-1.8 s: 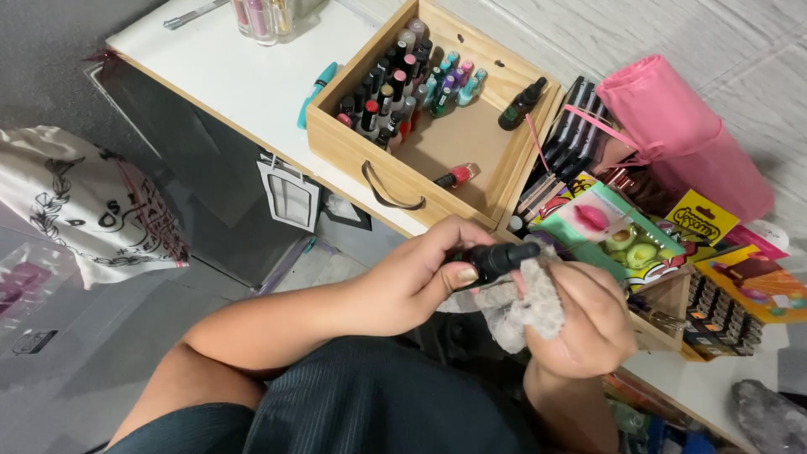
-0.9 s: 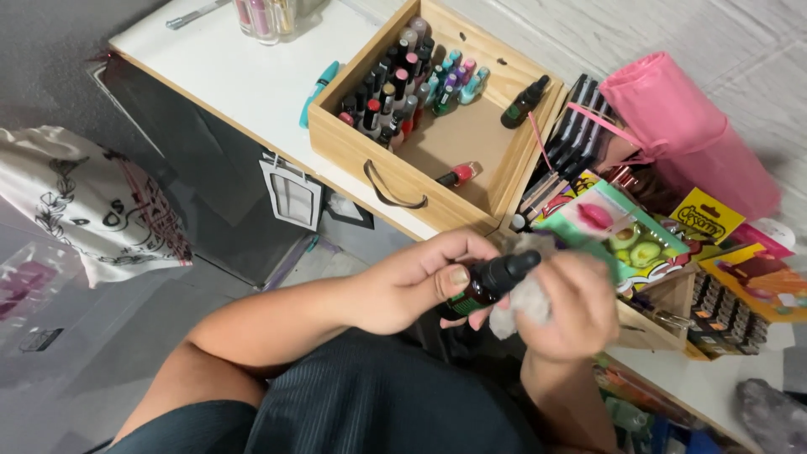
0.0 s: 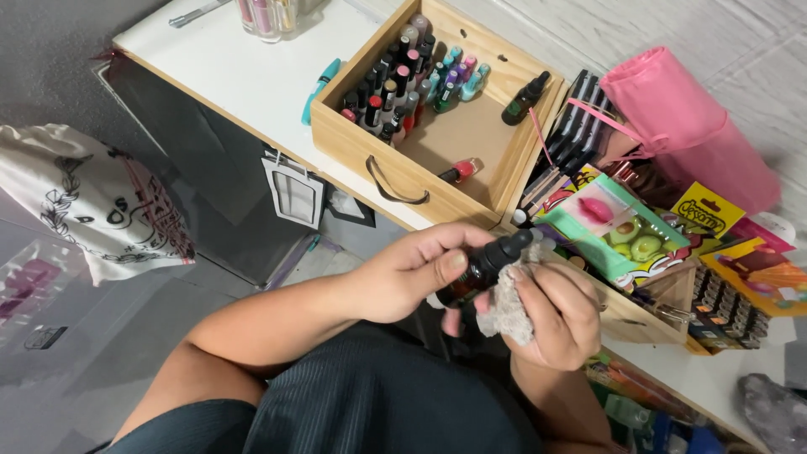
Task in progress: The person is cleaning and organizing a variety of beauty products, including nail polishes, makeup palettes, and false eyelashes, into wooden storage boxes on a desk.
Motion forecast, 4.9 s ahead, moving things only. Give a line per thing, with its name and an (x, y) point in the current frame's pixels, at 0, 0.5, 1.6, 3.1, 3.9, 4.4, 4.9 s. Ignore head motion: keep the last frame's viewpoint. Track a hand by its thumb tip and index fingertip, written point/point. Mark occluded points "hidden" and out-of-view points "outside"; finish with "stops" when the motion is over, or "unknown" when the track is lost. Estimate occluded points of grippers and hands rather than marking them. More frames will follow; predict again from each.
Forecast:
dark dropper bottle: (482, 269) (480, 267) (491, 32) (468, 93) stops
dark dropper bottle: (526, 98) (526, 98) (526, 98) (541, 62) (472, 225) (480, 251) (473, 234)
gray cleaning cloth: (507, 306) (507, 303) (460, 244) (475, 242) (485, 273) (480, 287) (468, 292)
left hand: (463, 256)/(501, 252) (469, 271)/(501, 252) (502, 51)/(492, 32) (553, 58)/(547, 49) (464, 195)/(465, 173) (481, 235)/(491, 215) (487, 235)/(489, 196)
right hand: (504, 276)/(512, 269) (479, 281)/(513, 268) (478, 223)/(479, 205) (478, 228)/(484, 211) (451, 251)/(512, 237) (458, 264)/(502, 238) (431, 266)/(462, 212)

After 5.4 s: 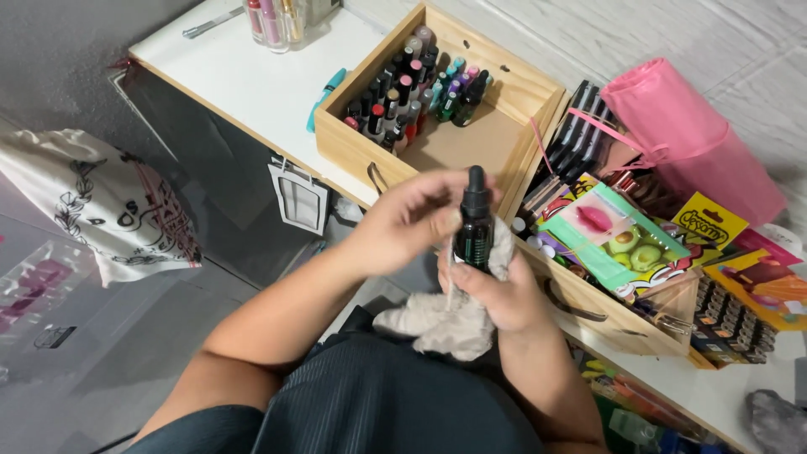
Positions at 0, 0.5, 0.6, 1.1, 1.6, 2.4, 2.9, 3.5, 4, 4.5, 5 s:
dark dropper bottle: (474, 224) (458, 221) (442, 205) (479, 233) (478, 254) (466, 253) (455, 274) (462, 280) (446, 139) (492, 100) (476, 104)
gray cleaning cloth: (451, 315) (471, 285) (478, 288) (477, 262) (490, 286) (480, 287) (495, 269) (482, 311) (465, 262) (471, 238) (475, 234)
left hand: (467, 210)/(491, 174) (446, 221)/(472, 182) (429, 207)/(457, 166) (452, 245)/(486, 222) (456, 251)/(483, 241) (452, 241)/(485, 246) (450, 240)/(480, 257) (459, 270)/(478, 299) (443, 160)/(459, 127) (483, 120)/(523, 100) (444, 99)/(461, 114)
right hand: (443, 286)/(438, 244) (426, 271)/(497, 239) (433, 278)/(489, 251) (487, 244)/(476, 236) (469, 269)/(500, 259) (480, 256)/(493, 251) (498, 251)/(493, 240) (506, 268)/(498, 259) (492, 222)/(502, 219) (469, 212)/(479, 196) (470, 221)/(478, 210)

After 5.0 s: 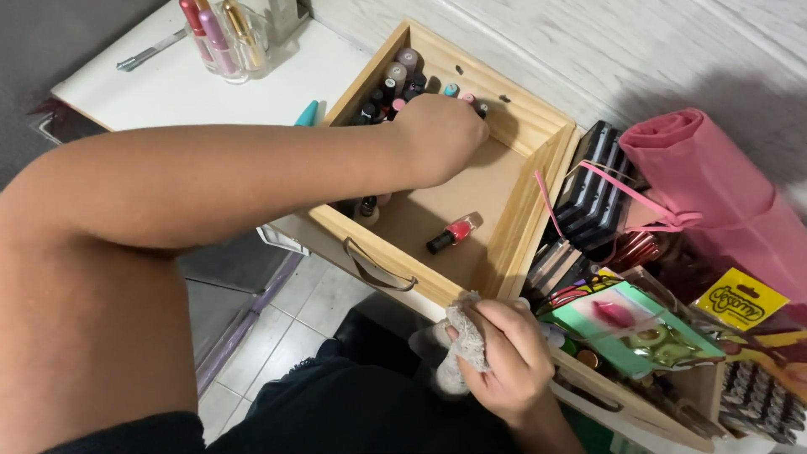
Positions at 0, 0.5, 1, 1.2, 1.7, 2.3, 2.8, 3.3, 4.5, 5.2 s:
red nail polish bottle: (454, 233) hidden hidden hidden hidden hidden (486, 320) (504, 309) (485, 234) hidden
gray cleaning cloth: (459, 343) (466, 348) (473, 364) (459, 389) (447, 423) (442, 397) (442, 392) (451, 381) (451, 358) (449, 357)
left hand: (425, 141)/(446, 157) (431, 232)/(451, 234) (482, 333)/(456, 314) (485, 358)/(462, 337) (486, 337)/(443, 334) (497, 305)/(470, 275) (491, 329)/(474, 298) (534, 321)/(498, 288) (499, 220)/(461, 231) (422, 166)/(417, 173)
right hand: (452, 328)/(462, 309) (480, 358)/(480, 321) (530, 341)/(530, 313) (481, 343)/(501, 323) (482, 367)/(488, 359) (487, 307)/(484, 318) (467, 324)/(497, 323) (487, 305)/(517, 314) (490, 291)/(484, 299) (475, 314)/(469, 313)

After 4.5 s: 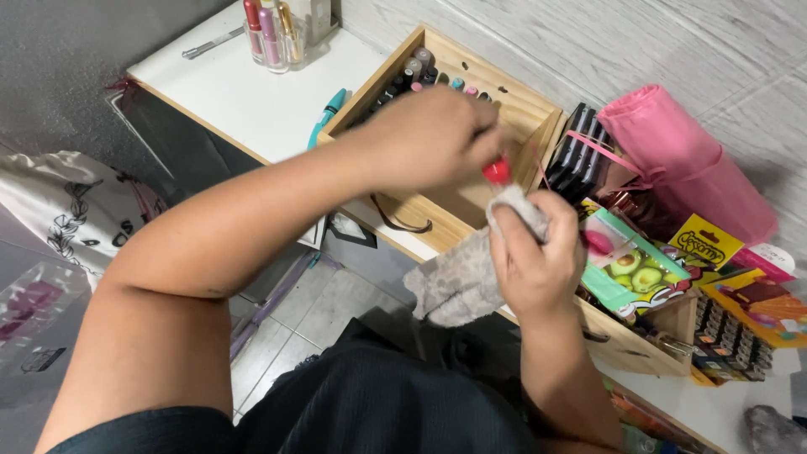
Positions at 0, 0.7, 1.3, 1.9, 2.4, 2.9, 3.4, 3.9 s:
red nail polish bottle: (496, 168) hidden hidden (447, 154) stops
clear holder with cosmetic tubes: (276, 37) (276, 37) (276, 37) (276, 37) (280, 32) (292, 29) (510, 63) (534, 112)
left hand: (509, 143)/(477, 163) (438, 143)/(433, 150) (430, 141)/(438, 145) (353, 45)/(352, 39) (313, 60)/(267, 28) (318, 61)/(278, 26) (502, 102)/(513, 30) (504, 141)/(547, 90)
right hand: (501, 212)/(496, 214) (487, 240)/(483, 239) (486, 243)/(482, 239) (479, 253)/(480, 245) (496, 245)/(491, 253) (483, 246)/(479, 256) (482, 244)/(483, 235) (481, 259)/(481, 246)

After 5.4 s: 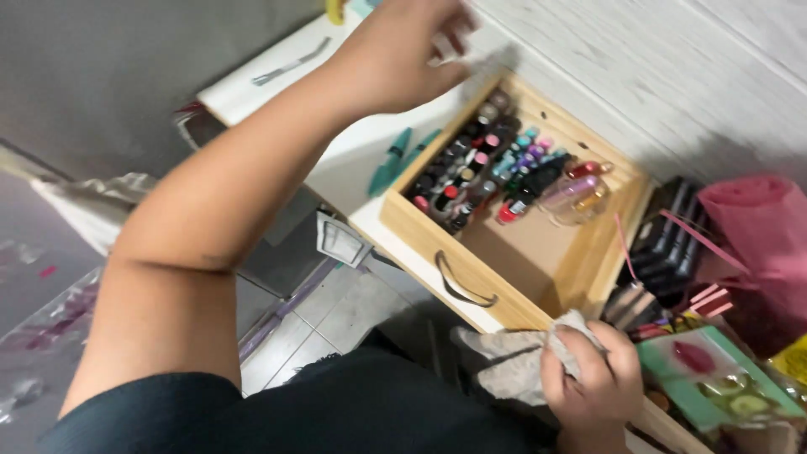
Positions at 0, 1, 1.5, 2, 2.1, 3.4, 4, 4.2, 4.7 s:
gray cleaning cloth: (523, 362) (516, 360) (550, 376) (556, 411) (557, 410) (566, 362) (564, 357) (564, 356) (557, 356)
teal mascara tube: (390, 161) (418, 109) (570, 169) (583, 345) (586, 343) (632, 191) stops
teal mascara tube: (416, 153) (489, 197) (552, 236) (583, 376) (584, 373) (532, 315) (775, 198) (688, 196) (625, 207)
left hand: (464, 69)/(467, 37) (391, 139)/(390, 147) (538, 254)/(553, 258) (555, 387)/(566, 363) (558, 382)/(569, 357) (536, 347)/(552, 336) (534, 353)/(555, 329) (532, 354)/(553, 332) (525, 355)/(543, 339)
right hand: (563, 328)/(562, 332) (566, 329)/(570, 324) (632, 349)/(625, 336) (693, 450)/(688, 337) (677, 389)/(673, 319) (656, 147)/(659, 141) outside (751, 171)/(729, 188) (642, 211)/(646, 172)

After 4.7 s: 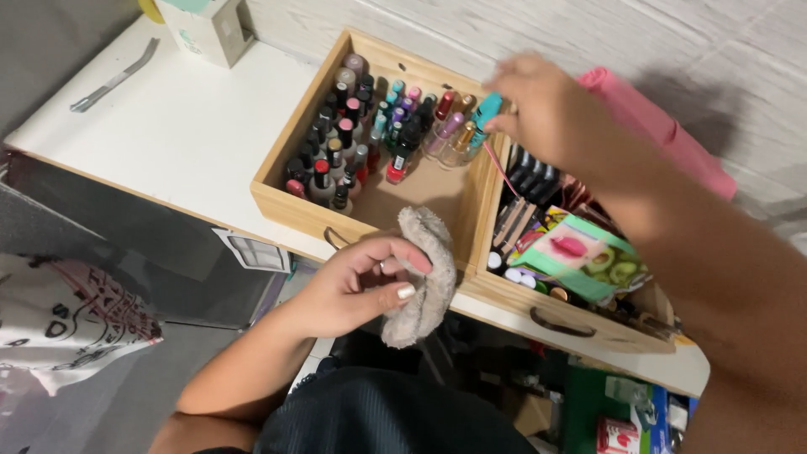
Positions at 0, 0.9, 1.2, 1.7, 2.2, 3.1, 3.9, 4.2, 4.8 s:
gray cleaning cloth: (422, 280) (720, 452) (758, 411) (737, 406) stops
bundle of colorful mask packets: hidden (580, 245) (558, 223) (557, 229) (506, 229) (491, 262) (500, 323) (507, 318) (482, 247)
thin rubber band: hidden (583, 251) (571, 230) (553, 267) (504, 284) (492, 311) (602, 330) (643, 321) hidden
left hand: (411, 290)/(426, 271) (568, 253)/(549, 235) (550, 237)/(548, 214) (536, 287)/(510, 261) (489, 296)/(458, 290) (456, 302)/(434, 284) (458, 342)/(442, 327) (469, 330)/(454, 313) (444, 290)/(423, 263)
right hand: (489, 125)/(481, 87) outside outside (648, 329)/(653, 336) (539, 304)/(535, 299) (537, 334)/(550, 356) (664, 329)/(664, 364) (696, 325)/(686, 367) (650, 369)/(623, 369)

